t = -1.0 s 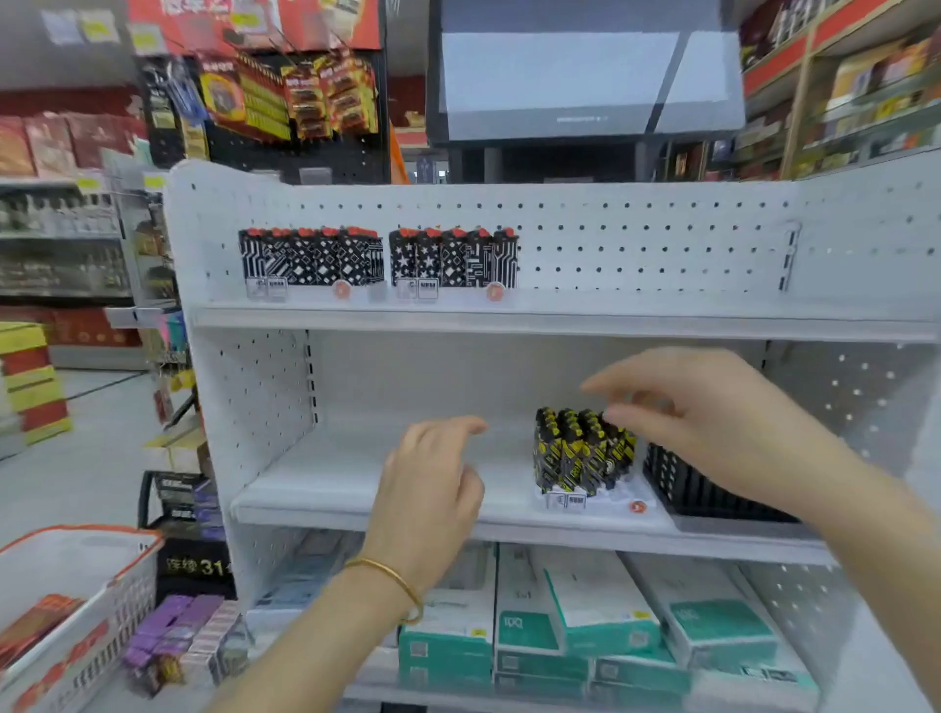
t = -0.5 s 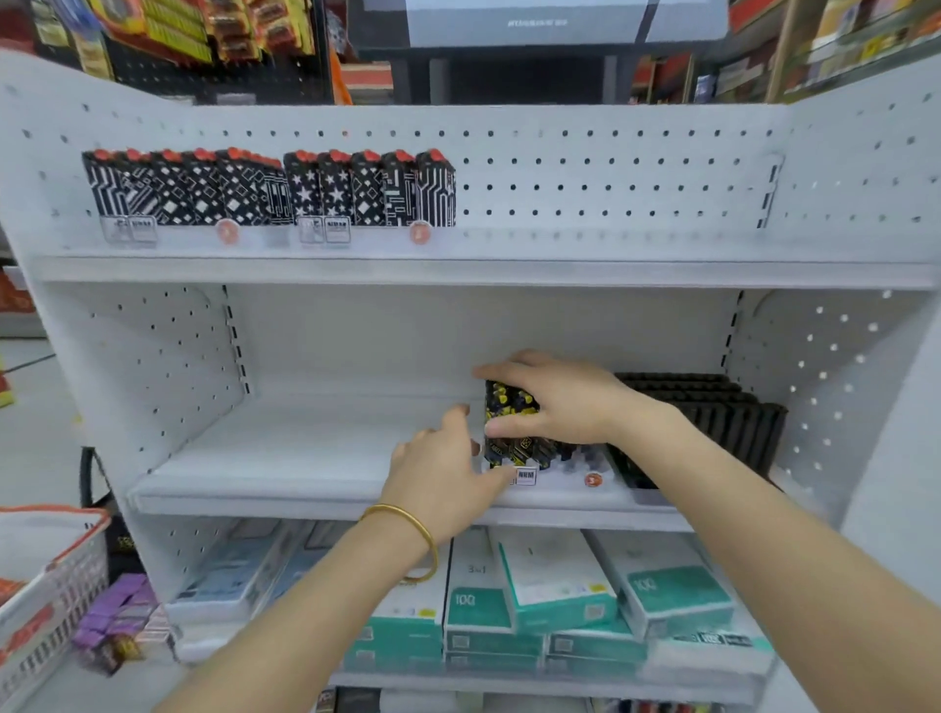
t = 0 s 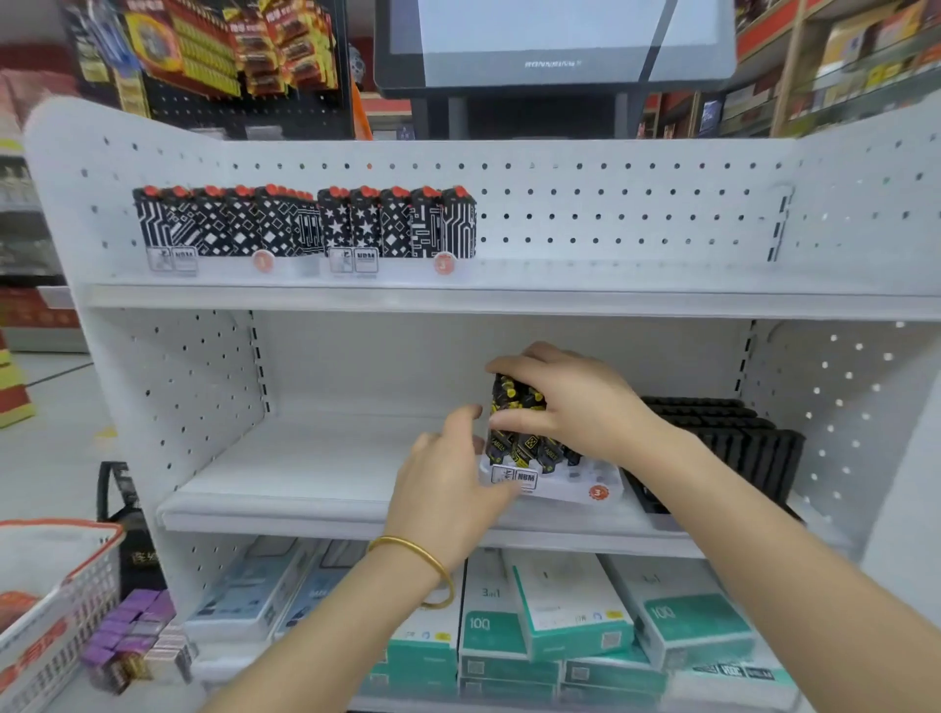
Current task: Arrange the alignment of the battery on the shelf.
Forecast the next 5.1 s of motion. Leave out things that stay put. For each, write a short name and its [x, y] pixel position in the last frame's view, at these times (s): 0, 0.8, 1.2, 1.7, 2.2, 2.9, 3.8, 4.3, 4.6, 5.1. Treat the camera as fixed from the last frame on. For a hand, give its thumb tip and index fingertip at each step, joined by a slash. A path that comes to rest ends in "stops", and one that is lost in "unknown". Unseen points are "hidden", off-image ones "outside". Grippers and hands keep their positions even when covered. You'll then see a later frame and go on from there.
tray of yellow and black lighters: [547, 440] [652, 161] [612, 211] [597, 228] [578, 229] [576, 215] stops
tray of plain black lighters: [723, 456] [723, 456] [723, 456] [723, 456] [723, 456] [723, 456] [711, 429] [880, 413] outside [828, 154]
left hand: [516, 468]/[479, 391] [594, 202]/[548, 115] [571, 204]/[539, 180] [543, 274]/[526, 288] [526, 266]/[512, 287] [702, 508]/[621, 402] [698, 481]/[651, 375] [813, 499]/[788, 316] [868, 240]/[804, 131] [781, 205]/[693, 170]
right hand: [483, 413]/[483, 358] [554, 89]/[542, 34] [541, 181]/[528, 165] [555, 186]/[548, 164] [541, 189]/[534, 170] [695, 459]/[716, 388] [683, 424]/[701, 365] [788, 383]/[808, 277] [855, 102]/[880, 12] [752, 127]/[772, 86]

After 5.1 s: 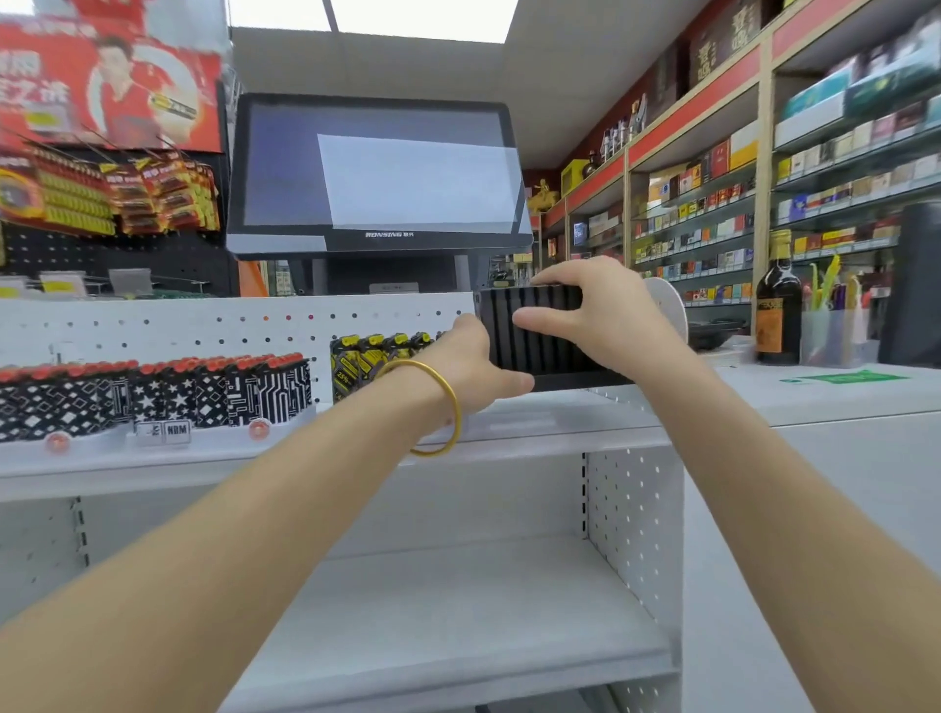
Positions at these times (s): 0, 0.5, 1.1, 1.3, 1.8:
tray of plain black lighters: [550, 337] [546, 363] [543, 371] stops
left hand: [535, 369]/[482, 335] [535, 392]/[486, 370] [507, 378]/[487, 369] [506, 383]/[487, 371] [497, 386]/[485, 370]
right hand: [508, 310]/[528, 275] [521, 341]/[536, 314] [554, 311]/[548, 339] [566, 309]/[590, 344] [564, 311]/[588, 346]

